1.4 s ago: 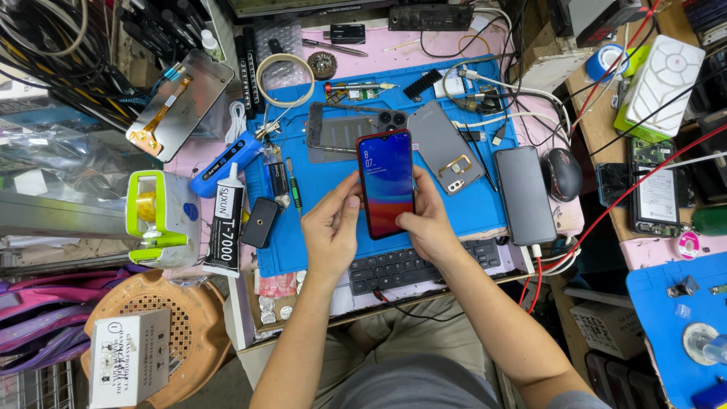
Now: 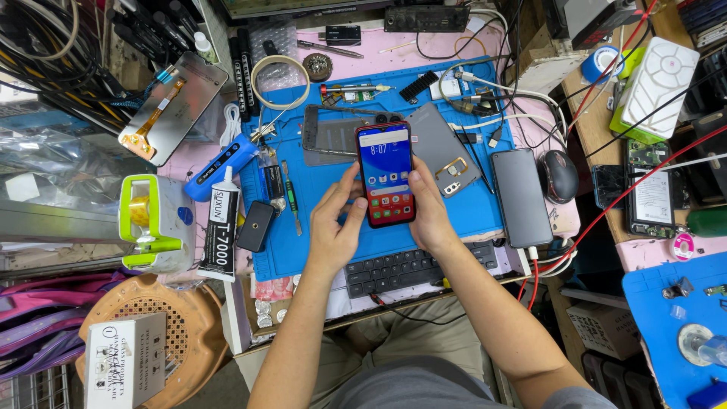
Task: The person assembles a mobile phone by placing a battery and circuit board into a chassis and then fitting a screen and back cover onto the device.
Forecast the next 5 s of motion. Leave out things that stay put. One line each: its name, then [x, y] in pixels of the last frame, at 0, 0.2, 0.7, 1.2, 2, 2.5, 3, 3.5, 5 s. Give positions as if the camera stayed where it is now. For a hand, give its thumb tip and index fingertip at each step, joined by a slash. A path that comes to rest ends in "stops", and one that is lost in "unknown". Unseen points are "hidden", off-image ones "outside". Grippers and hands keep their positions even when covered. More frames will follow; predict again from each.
red smartphone: [386, 174] [387, 174] [390, 172] [387, 172] [377, 175] [378, 174] [383, 193] [384, 209] [378, 202]
left hand: [366, 198]/[356, 163] [365, 200]/[355, 165] [365, 205]/[361, 171] [363, 205]/[357, 169] [363, 200]/[350, 169] [361, 198]/[349, 169] [365, 207]/[368, 191] [371, 220]/[384, 201] [358, 206]/[356, 195]
right hand: [415, 171]/[398, 153] [415, 172]/[398, 152] [417, 171]/[402, 150] [415, 172]/[400, 150] [393, 186]/[405, 161] [391, 189]/[400, 161] [399, 214]/[440, 149] [401, 215]/[401, 201] [398, 211]/[398, 190]

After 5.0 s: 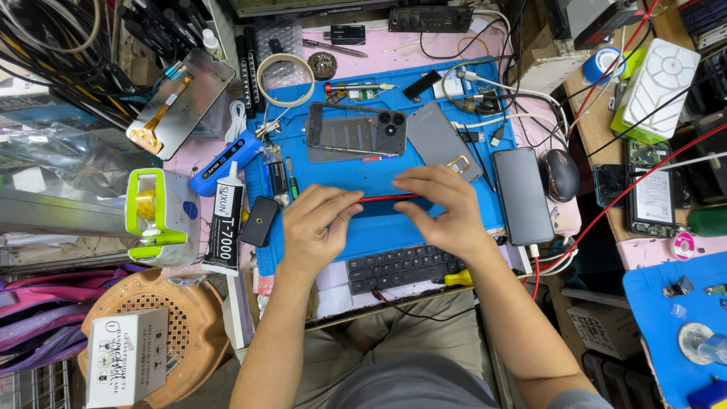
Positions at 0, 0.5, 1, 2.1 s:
red smartphone: [381, 200] [385, 206] [360, 189] [366, 191]
left hand: [361, 203]/[360, 192] [330, 189]/[346, 179] [370, 220]/[354, 189] [347, 229]/[322, 173]
right hand: [401, 208]/[401, 188] [396, 214]/[390, 216] [406, 200]/[397, 188] [403, 198]/[398, 156]

